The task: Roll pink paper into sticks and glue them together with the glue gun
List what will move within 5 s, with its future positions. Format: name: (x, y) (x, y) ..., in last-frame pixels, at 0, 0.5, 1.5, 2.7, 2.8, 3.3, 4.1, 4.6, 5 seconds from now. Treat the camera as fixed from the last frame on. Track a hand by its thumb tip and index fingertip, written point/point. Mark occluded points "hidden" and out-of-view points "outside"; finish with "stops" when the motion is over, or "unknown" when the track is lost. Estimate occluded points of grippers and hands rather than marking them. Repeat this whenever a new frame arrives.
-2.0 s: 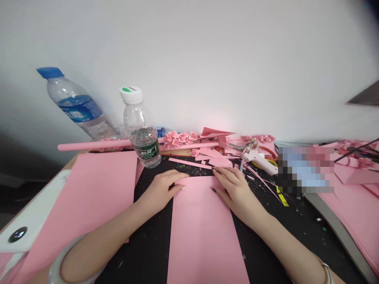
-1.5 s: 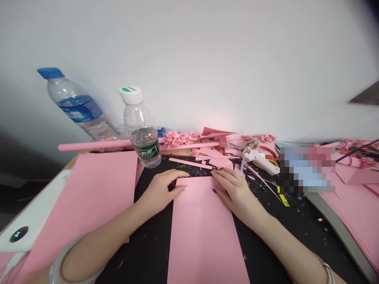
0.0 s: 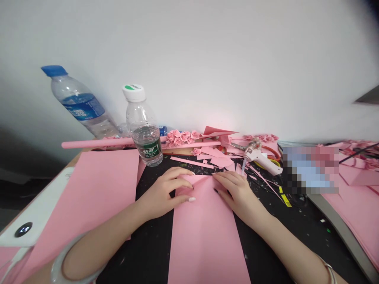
left hand: (193, 196)/(194, 191) (185, 184)/(184, 193) (182, 182)/(193, 183) (185, 198)/(198, 187) (185, 198)/(198, 188) (186, 199)/(200, 188) (185, 198)/(196, 187) (180, 198)/(195, 187) (187, 198)/(197, 185)
right hand: (219, 187)/(211, 176) (220, 186)/(216, 185) (224, 182)/(217, 175) (212, 199)/(204, 183) (213, 199)/(204, 183) (212, 200)/(204, 183) (212, 199)/(204, 184) (212, 200)/(204, 182) (202, 203)/(199, 184)

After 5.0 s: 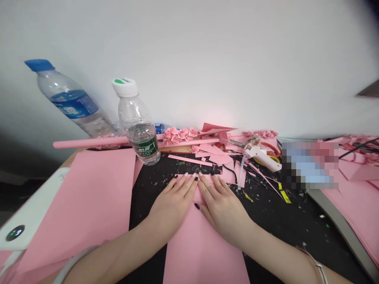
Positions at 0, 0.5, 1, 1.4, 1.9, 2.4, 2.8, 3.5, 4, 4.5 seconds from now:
long pink paper sheet: (201, 226) (202, 227) (202, 230) (201, 231) stops
left hand: (185, 197)/(195, 184) (169, 198)/(183, 184) (186, 179)/(185, 185) (189, 182)/(193, 182) (189, 184)/(191, 189) (188, 210)/(194, 188) (187, 212)/(198, 191) (187, 211)/(195, 189) (186, 187)/(187, 193) (186, 184)/(188, 185)
right hand: (200, 201)/(198, 182) (213, 196)/(217, 179) (211, 181)/(207, 184) (213, 179)/(207, 182) (211, 187)/(202, 187) (204, 206)/(201, 185) (198, 210)/(198, 187) (201, 214)/(205, 186) (215, 187)/(212, 192) (211, 186)/(207, 186)

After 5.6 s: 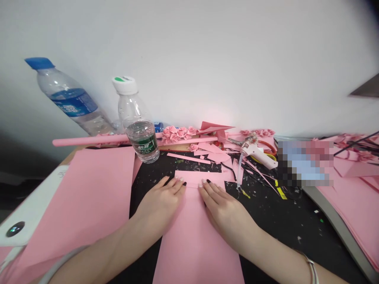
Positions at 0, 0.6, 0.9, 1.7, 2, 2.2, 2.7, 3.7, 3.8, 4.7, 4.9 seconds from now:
left hand: (177, 196)/(185, 188) (179, 196)/(183, 189) (182, 185)/(183, 191) (181, 183)/(188, 185) (180, 184)/(186, 189) (180, 192)/(182, 199) (184, 209)/(196, 193) (173, 184)/(182, 185) (173, 185)/(183, 186) (179, 189)/(183, 193) (176, 192)/(183, 201)
right hand: (211, 203)/(199, 189) (222, 203)/(215, 189) (221, 188)/(220, 194) (223, 185)/(217, 189) (221, 186)/(213, 190) (222, 193)/(215, 197) (198, 213)/(191, 193) (221, 191)/(215, 192) (221, 192)/(216, 193) (220, 189)/(214, 192) (223, 200)/(211, 193)

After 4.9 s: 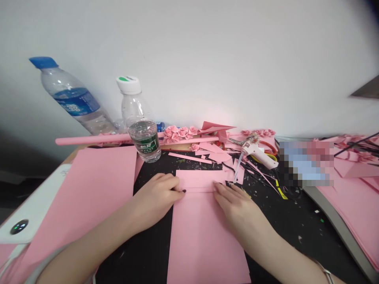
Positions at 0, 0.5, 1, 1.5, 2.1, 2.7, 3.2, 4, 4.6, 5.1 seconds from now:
left hand: (178, 191)/(185, 200) (183, 210)/(199, 193) (183, 193)/(185, 199) (180, 187)/(185, 188) (181, 200)/(184, 201) (182, 198)/(186, 196) (176, 188)/(183, 192) (184, 197)/(188, 197) (183, 198)/(187, 208) (178, 186)/(181, 192)
right hand: (224, 199)/(213, 192) (207, 208)/(201, 190) (225, 194)/(223, 201) (226, 191)/(219, 192) (216, 200)/(212, 196) (223, 201)/(217, 187) (226, 192)/(218, 192) (219, 204)/(210, 192) (234, 203)/(220, 192) (228, 191)/(219, 190)

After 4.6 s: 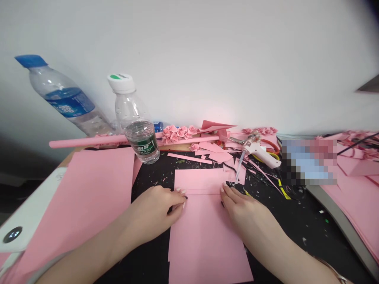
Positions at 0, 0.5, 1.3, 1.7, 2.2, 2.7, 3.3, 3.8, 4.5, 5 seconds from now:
left hand: (183, 201)/(187, 211) (178, 189)/(180, 195) (174, 191)/(185, 196) (187, 208)/(200, 195) (179, 192)/(182, 197) (178, 188)/(183, 189) (177, 188)/(183, 191) (182, 206)/(201, 194) (178, 191)/(180, 197) (177, 185)/(184, 190)
right hand: (236, 204)/(221, 193) (229, 192)/(220, 191) (228, 199)/(218, 200) (207, 212)/(198, 192) (229, 197)/(225, 201) (228, 194)/(221, 195) (227, 189)/(220, 194) (213, 209)/(199, 192) (229, 190)/(224, 193) (226, 188)/(221, 196)

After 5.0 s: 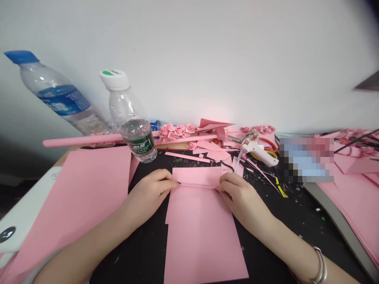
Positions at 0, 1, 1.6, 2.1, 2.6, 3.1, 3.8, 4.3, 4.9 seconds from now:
left hand: (174, 184)/(181, 189) (175, 192)/(178, 197) (174, 187)/(181, 184) (172, 189)/(180, 197) (181, 201)/(191, 195) (177, 189)/(177, 196) (177, 202)/(178, 207) (180, 196)/(179, 203) (176, 192)/(179, 196)
right hand: (224, 187)/(218, 194) (221, 195)/(217, 200) (223, 192)/(217, 193) (220, 194)/(213, 198) (212, 208)/(199, 191) (223, 193)/(218, 200) (223, 203)/(216, 210) (231, 209)/(217, 210) (224, 196)/(218, 200)

